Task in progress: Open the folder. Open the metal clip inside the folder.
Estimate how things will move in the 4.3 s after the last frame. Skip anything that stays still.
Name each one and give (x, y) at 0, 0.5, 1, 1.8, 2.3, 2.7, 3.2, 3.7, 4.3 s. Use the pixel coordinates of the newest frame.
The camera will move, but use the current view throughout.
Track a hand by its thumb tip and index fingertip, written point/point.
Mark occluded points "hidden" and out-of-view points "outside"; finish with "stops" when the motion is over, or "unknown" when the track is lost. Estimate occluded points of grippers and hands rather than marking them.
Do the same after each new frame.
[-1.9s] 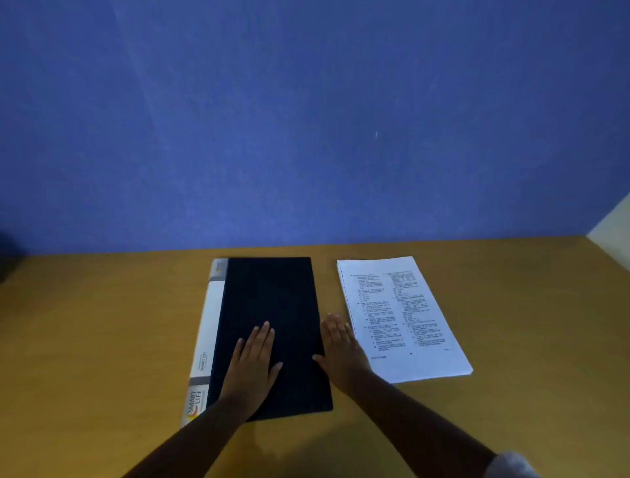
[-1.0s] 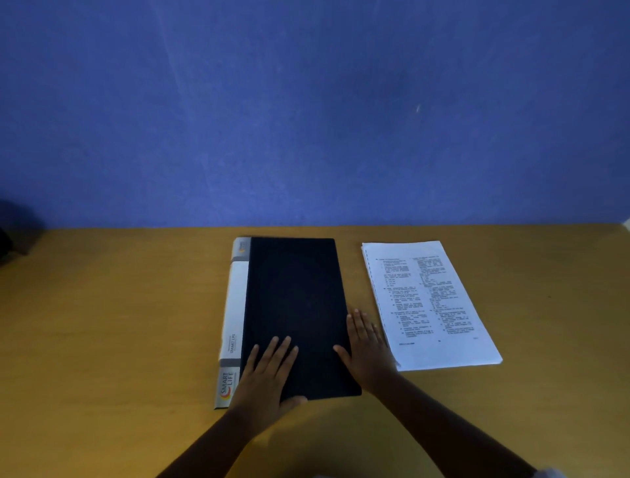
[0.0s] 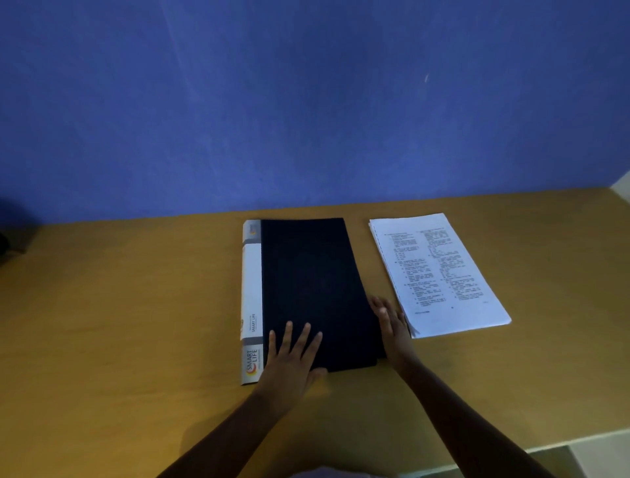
black folder with white spine label: (305, 294) (293, 291) (288, 288) (235, 296) (235, 296) (233, 291) (246, 310) stops
left hand: (321, 369)/(312, 343) (302, 345)/(296, 339) (241, 338)/(241, 314) (233, 372)/(253, 389) (236, 332)/(251, 337) (257, 309)/(235, 288) (272, 323)/(250, 304) (279, 330)/(257, 310) (277, 330)/(252, 312)
right hand: (380, 309)/(374, 296) (352, 305)/(346, 304) (338, 329)/(349, 298) (346, 328)/(355, 299) (347, 328)/(355, 299) (322, 309)/(338, 282) (320, 314)/(331, 288) (328, 318)/(336, 292) (311, 306)/(317, 298)

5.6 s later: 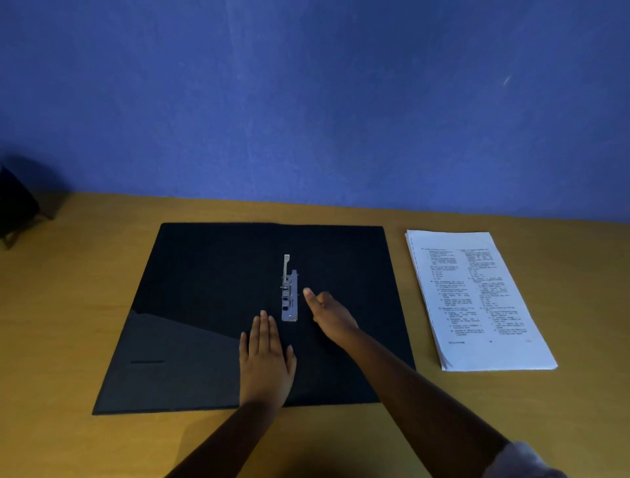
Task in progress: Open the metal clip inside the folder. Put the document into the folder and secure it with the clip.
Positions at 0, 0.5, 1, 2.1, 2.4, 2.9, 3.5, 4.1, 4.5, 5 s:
stack of printed white paper: (474, 298) (474, 298) (474, 298) (474, 299) (476, 299) (477, 297) (465, 283) (420, 252) (415, 273) (407, 267)
left hand: (287, 347)/(267, 329) (287, 346)/(267, 327) (288, 343)/(267, 314) (444, 327)/(437, 331) (447, 323)/(447, 328) (454, 306)/(446, 311) (436, 304)/(428, 291) (376, 286)/(362, 268) (378, 276)/(364, 265) (368, 289)/(353, 274)
right hand: (302, 288)/(309, 308) (305, 295)/(289, 260) (345, 291)/(336, 271) (545, 334)/(544, 315) (546, 334)/(543, 315) (539, 331)/(537, 323) (533, 335)/(506, 324) (475, 314)/(463, 290) (467, 306)/(463, 282) (454, 315)/(453, 291)

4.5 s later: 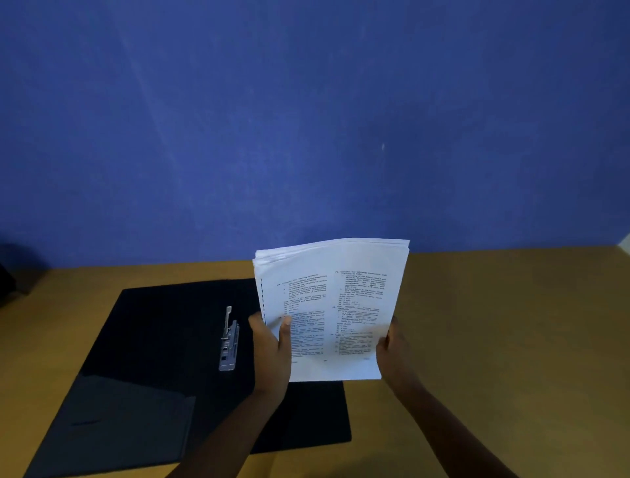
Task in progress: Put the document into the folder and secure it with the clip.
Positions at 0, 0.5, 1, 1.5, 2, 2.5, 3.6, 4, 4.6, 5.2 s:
stack of printed white paper: (333, 311) (326, 307) (308, 316) (300, 347) (285, 348) (286, 351) (279, 350) stops
left hand: (286, 316)/(272, 307) (282, 329)/(267, 316) (256, 327)/(243, 309) (212, 356)/(198, 330) (184, 375)/(184, 352) (182, 383)/(184, 359) (179, 384)/(183, 362) (183, 373)/(183, 350) (191, 376)/(183, 350) (189, 375)/(183, 350)
right hand: (384, 339)/(381, 316) (373, 348)/(373, 326) (370, 347)/(359, 330) (359, 379)/(345, 357) (339, 372)/(328, 354) (335, 370)/(331, 357) (305, 346)/(305, 330) (251, 328)/(248, 312) (237, 321)/(217, 296) (208, 354)/(209, 333)

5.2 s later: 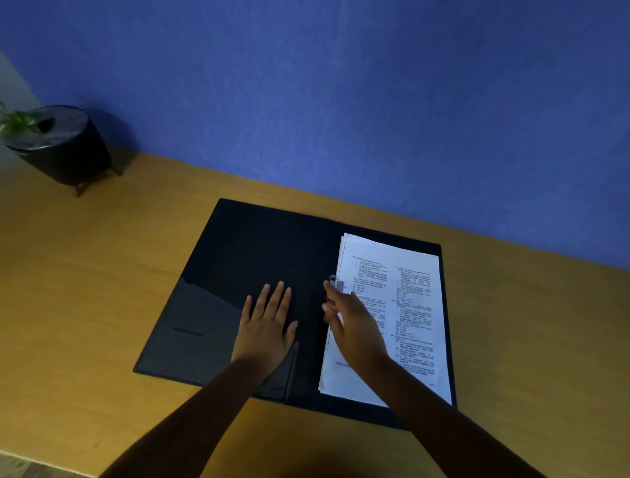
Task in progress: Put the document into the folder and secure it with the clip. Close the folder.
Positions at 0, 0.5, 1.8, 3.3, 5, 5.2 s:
black folder with white spine label: (313, 306) (313, 306) (313, 306) (313, 306) hidden (393, 335)
right hand: (325, 306)/(324, 282) (321, 308)/(361, 267) (318, 317)/(353, 270) (409, 359)/(426, 330) (420, 357)/(429, 331) (431, 355)/(434, 338)

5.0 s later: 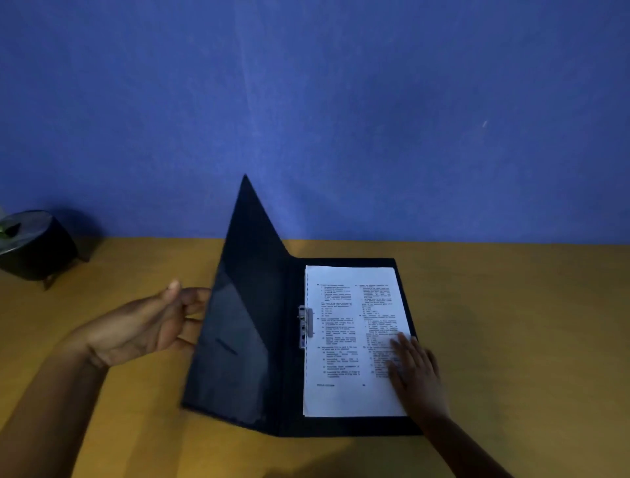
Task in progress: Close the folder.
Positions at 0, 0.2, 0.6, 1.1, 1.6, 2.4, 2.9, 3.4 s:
black folder with white spine label: hidden (343, 340) (359, 339) (360, 340) (358, 343) (259, 323) (225, 311) (221, 310)
right hand: (390, 362)/(393, 336) (398, 357)/(399, 342) (444, 356)/(428, 353) (434, 356)/(430, 357) (433, 363)/(432, 355) (327, 357)/(317, 338) (281, 341)/(278, 327) (285, 336)/(288, 326)

